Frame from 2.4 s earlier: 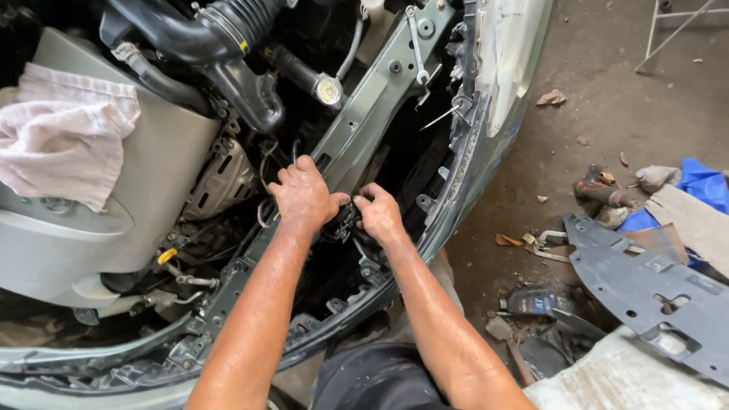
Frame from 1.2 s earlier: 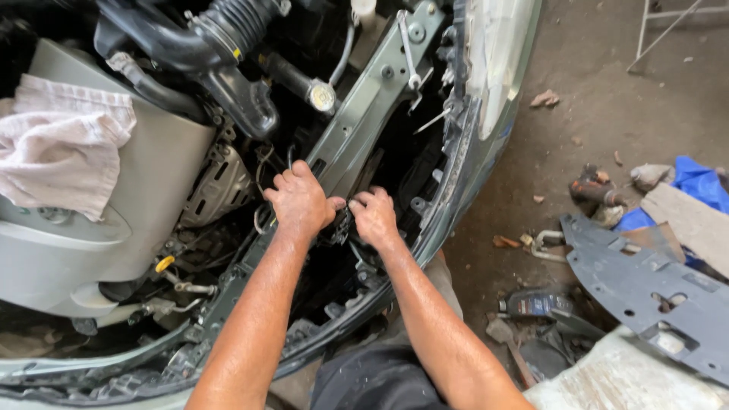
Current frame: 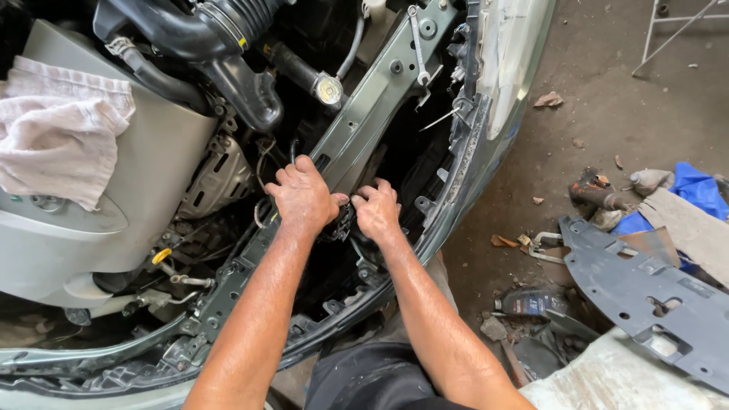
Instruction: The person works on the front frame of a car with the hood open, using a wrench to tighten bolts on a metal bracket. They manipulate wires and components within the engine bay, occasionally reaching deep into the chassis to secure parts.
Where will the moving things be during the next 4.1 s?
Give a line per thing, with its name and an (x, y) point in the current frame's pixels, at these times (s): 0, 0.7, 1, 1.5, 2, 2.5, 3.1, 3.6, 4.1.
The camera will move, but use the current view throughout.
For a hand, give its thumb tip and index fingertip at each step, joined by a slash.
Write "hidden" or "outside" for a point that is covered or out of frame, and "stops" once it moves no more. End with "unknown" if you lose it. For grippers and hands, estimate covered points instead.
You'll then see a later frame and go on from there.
silver combination wrench: (418, 44) (418, 44) (418, 44) (418, 44) (418, 44) (418, 44) (416, 40) (407, 48) (414, 114)
right hand: (355, 201)/(358, 197) (354, 202)/(356, 198) (355, 205)/(360, 197) (355, 202)/(358, 197) (354, 204)/(358, 199) (355, 203)/(360, 198) (403, 58)/(422, 45) (405, 42)/(415, 36) (399, 114)/(407, 106)

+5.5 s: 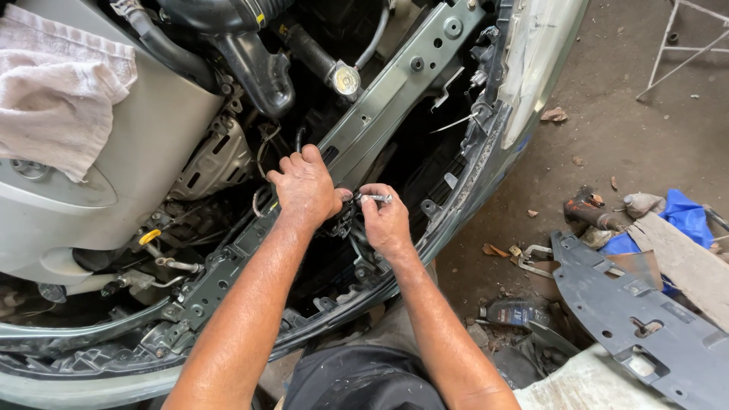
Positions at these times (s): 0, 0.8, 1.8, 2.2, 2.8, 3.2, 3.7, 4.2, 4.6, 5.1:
silver combination wrench: (375, 197) (378, 186) (383, 191) (376, 200) (373, 188) (382, 172) (379, 194) (377, 183) (380, 183) (370, 198)
right hand: (365, 197)/(363, 191) (364, 188)/(370, 182) (375, 191)/(375, 187) (366, 198)/(370, 192) (363, 187)/(365, 184) (373, 173)/(376, 173) (369, 195)/(372, 190) (369, 178)/(371, 174) (374, 180)/(377, 177) (359, 196)/(364, 188)

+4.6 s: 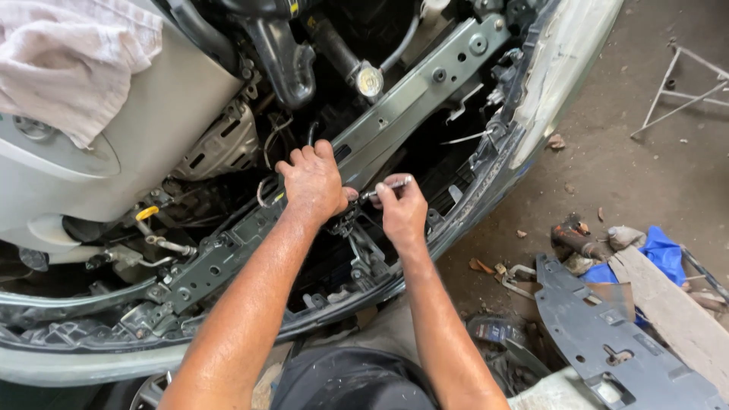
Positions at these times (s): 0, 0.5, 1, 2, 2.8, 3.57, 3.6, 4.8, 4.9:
silver combination wrench: (387, 188) (377, 201) (388, 184) (385, 172) (375, 201) (385, 196) stops
left hand: (353, 192)/(317, 148) (353, 192)/(315, 149) (354, 191)/(315, 148) (353, 191)/(315, 149) (342, 198)/(313, 134) stops
right hand: (382, 184)/(385, 182) (366, 199)/(372, 191) (384, 181)/(385, 181) (381, 167)/(379, 169) (364, 198)/(369, 193) (378, 196)/(376, 193) (377, 198)/(376, 193) (379, 186)/(377, 186) (376, 190)/(375, 189)

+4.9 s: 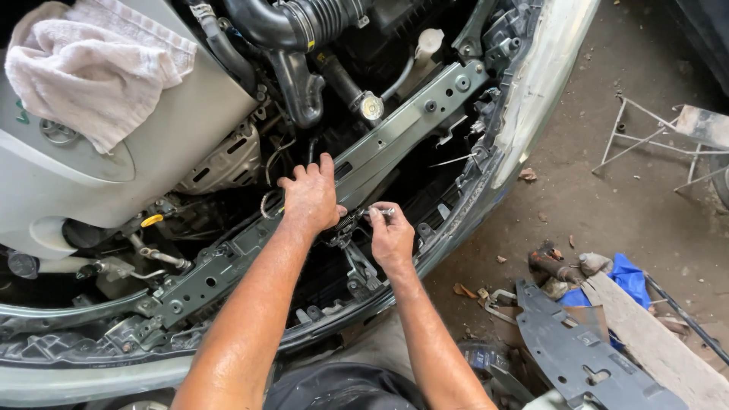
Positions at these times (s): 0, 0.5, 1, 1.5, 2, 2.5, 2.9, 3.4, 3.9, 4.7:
silver combination wrench: (379, 212) (379, 217) (384, 207) (383, 204) (381, 204) (380, 202) (388, 216) (353, 310) (339, 296) (302, 234)
left hand: (343, 213)/(321, 154) (343, 213)/(320, 154) (342, 212)/(323, 153) (342, 215)/(320, 154) (343, 213)/(322, 152) (328, 202)/(294, 157) (312, 230)/(263, 198) (317, 221)/(279, 184) (322, 211)/(293, 160) (328, 210)/(296, 166)
right hand: (374, 209)/(373, 208) (367, 213)/(370, 209) (383, 201)/(381, 201) (378, 196)/(378, 196) (376, 198)/(375, 200) (378, 193)/(377, 196) (390, 209)/(384, 212) (348, 312)/(346, 312) (337, 301)/(337, 294) (303, 221)/(290, 255)

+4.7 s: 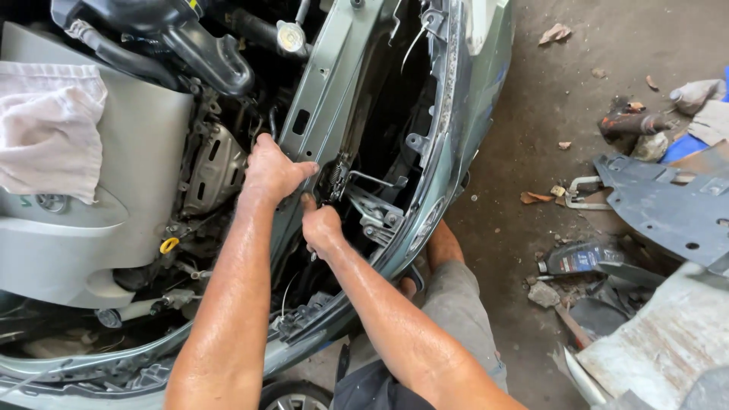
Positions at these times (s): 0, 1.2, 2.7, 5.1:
silver combination wrench: (308, 203) (258, 75) (260, 110) (253, 81)
left hand: (314, 168)/(268, 139) (264, 162)/(255, 159) (233, 162)/(226, 170) unknown
right hand: (303, 190)/(305, 227) (243, 91)/(244, 81) (254, 124)/(251, 99) (249, 104)/(255, 78)

